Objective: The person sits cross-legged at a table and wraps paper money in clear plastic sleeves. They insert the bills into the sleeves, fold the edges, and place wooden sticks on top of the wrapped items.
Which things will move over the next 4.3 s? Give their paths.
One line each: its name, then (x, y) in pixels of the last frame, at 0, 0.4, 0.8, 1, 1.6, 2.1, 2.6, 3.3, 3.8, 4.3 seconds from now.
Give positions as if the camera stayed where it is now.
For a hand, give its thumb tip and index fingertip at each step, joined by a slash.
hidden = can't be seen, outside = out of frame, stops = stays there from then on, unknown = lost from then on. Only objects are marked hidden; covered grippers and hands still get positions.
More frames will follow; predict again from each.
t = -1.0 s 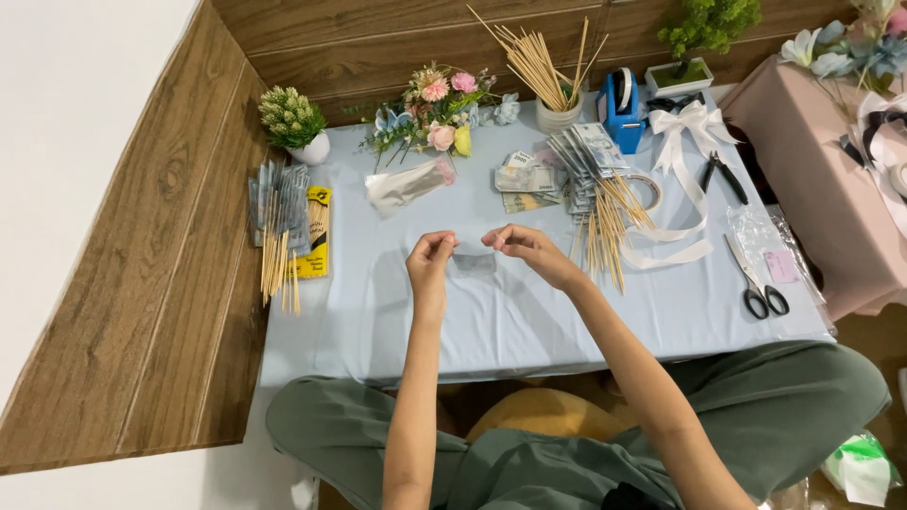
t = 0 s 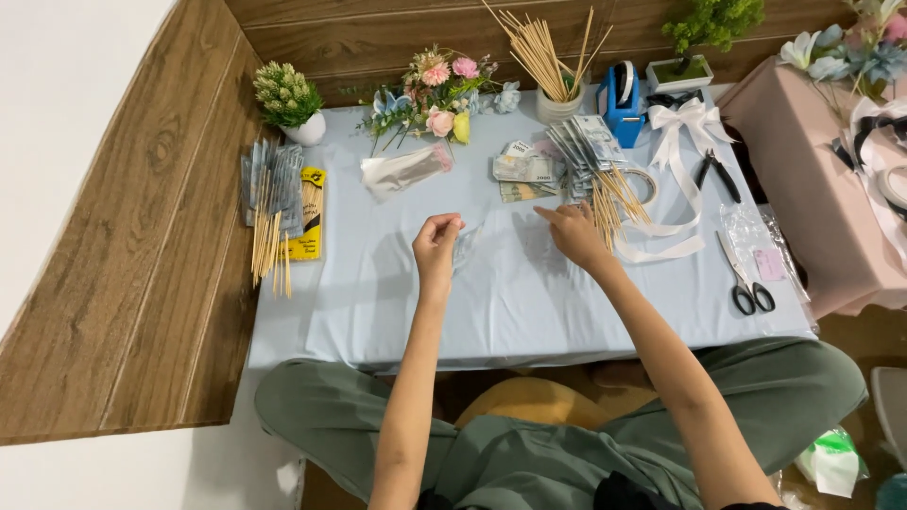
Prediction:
banknote in clear plastic sleeve: (465, 244) (466, 245) (470, 247) (472, 249) (473, 248) (480, 241) (487, 257) (492, 241) (495, 249) (494, 249)
left hand: (457, 220)/(458, 215) (461, 220)/(461, 216) (460, 222)/(460, 217) (460, 222)/(461, 217) (462, 222)/(464, 218) (475, 218)/(471, 209) (476, 233)/(459, 219) (481, 265)/(479, 261) (483, 281)/(482, 279) (483, 278)/(480, 278)
right hand: (553, 224)/(537, 212) (548, 224)/(536, 225) (546, 226)/(538, 215) (558, 225)/(540, 203) (556, 219)/(535, 196) (480, 251)/(484, 224) (504, 234)/(503, 227) (504, 260)/(503, 259) (507, 279)/(511, 277) (511, 272)/(516, 273)

